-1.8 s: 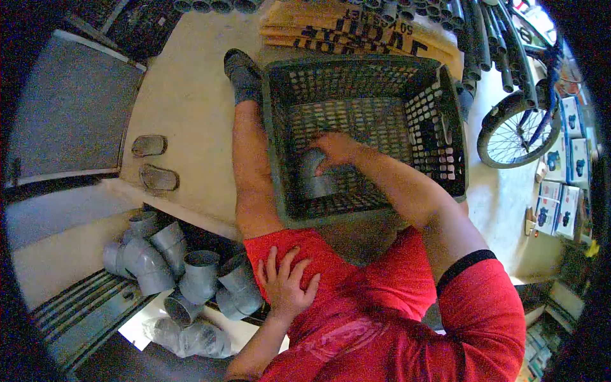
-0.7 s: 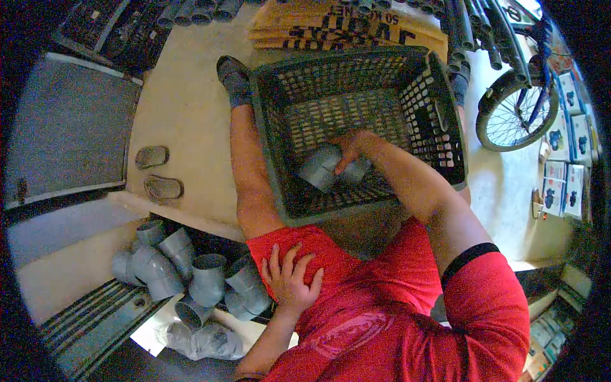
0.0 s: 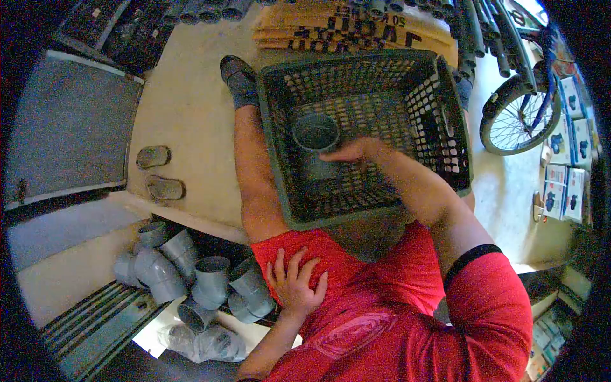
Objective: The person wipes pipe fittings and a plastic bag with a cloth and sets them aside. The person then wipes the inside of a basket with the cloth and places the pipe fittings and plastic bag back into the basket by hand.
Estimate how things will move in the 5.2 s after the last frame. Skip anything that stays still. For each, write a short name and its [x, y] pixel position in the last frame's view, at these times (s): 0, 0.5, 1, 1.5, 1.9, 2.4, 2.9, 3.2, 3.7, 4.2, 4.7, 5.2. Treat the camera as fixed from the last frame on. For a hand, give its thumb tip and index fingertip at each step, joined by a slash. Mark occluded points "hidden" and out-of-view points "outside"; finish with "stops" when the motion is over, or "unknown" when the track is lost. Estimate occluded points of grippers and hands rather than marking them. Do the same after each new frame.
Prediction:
gray PVC elbow fitting: [318, 145] [324, 135] [345, 132] [318, 118] [322, 117] stops
gray PVC elbow fitting: [251, 286] [251, 286] [251, 286] [251, 286] [251, 286] [251, 286] [257, 320] [272, 338] [347, 206] [325, 174] [324, 173] [319, 172]
left hand: [325, 272]/[315, 261] [323, 273]/[315, 262] [327, 272]/[317, 261] [324, 272]/[315, 263] [319, 276]/[310, 263] [271, 313]/[237, 298] [266, 334]/[240, 319] [272, 373]/[245, 340] [284, 226]/[321, 179] [286, 189]/[259, 177] [298, 189]/[267, 171] [298, 188]/[268, 169]
right hand: [321, 159]/[329, 143] [334, 126]/[343, 114] [356, 136]/[366, 115] [321, 124]/[322, 131] [331, 124]/[336, 128] [420, 159]/[416, 162] [399, 234]/[393, 232] [348, 338]/[288, 336] [386, 222]/[364, 154] [366, 197]/[342, 150] [362, 196]/[341, 155] [341, 192]/[337, 149]

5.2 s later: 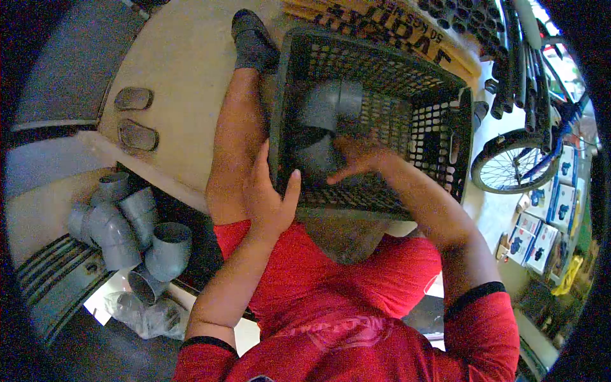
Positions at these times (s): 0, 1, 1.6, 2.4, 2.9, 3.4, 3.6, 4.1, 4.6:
gray PVC elbow fitting: [315, 158] [330, 147] [320, 150] [316, 152] [320, 155] [329, 158] [329, 158] [329, 158] [322, 160]
right hand: [333, 184]/[337, 138] [337, 159]/[349, 129] [325, 177]/[332, 129] [324, 177]/[328, 134] [343, 162]/[335, 125] [343, 83]/[351, 85] [334, 89]/[336, 89] [348, 113]/[364, 104] [350, 173]/[352, 135]

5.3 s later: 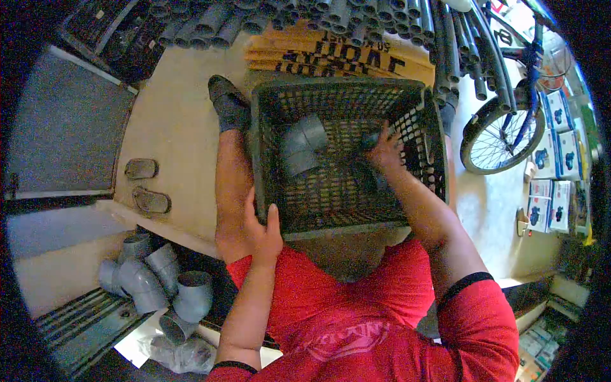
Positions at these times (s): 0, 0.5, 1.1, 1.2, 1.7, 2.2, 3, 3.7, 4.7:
gray PVC elbow fitting: [372, 160] [366, 145] [374, 135] [374, 135] [378, 138] [385, 145] stops
clear plastic bag of fittings: [181, 354] [181, 354] [181, 354] [181, 354] [181, 354] outside [351, 149] [345, 186] [353, 187]
left hand: [272, 206]/[254, 188] [273, 205]/[255, 188] [228, 247]/[195, 236] [197, 274]/[169, 266] [169, 346]/[151, 357] outside [324, 185]/[315, 153] [331, 181]/[306, 169] [330, 175]/[307, 166]
right hand: [366, 151]/[378, 120] [352, 155]/[376, 125] [374, 144]/[382, 115] [373, 141]/[382, 113] [374, 134]/[396, 110] [401, 115]/[399, 103] [394, 163]/[399, 126] [360, 173]/[378, 160] [370, 162]/[381, 149]

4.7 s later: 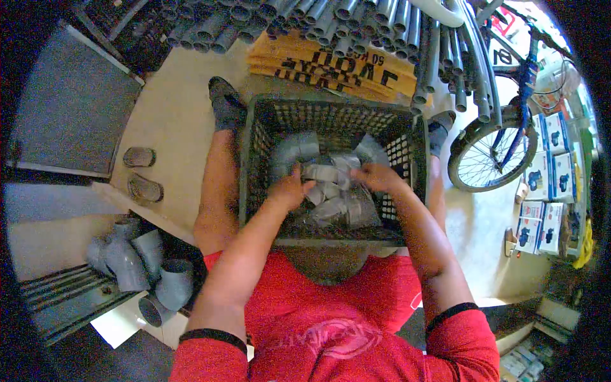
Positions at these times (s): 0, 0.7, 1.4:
gray PVC elbow fitting: [372, 154] [371, 156] [393, 166]
left hand: [313, 179]/[293, 169] [334, 191]/[317, 157] [332, 200]/[320, 167]
right hand: [353, 169]/[366, 158] [361, 165]/[369, 130] [403, 184]/[401, 179]

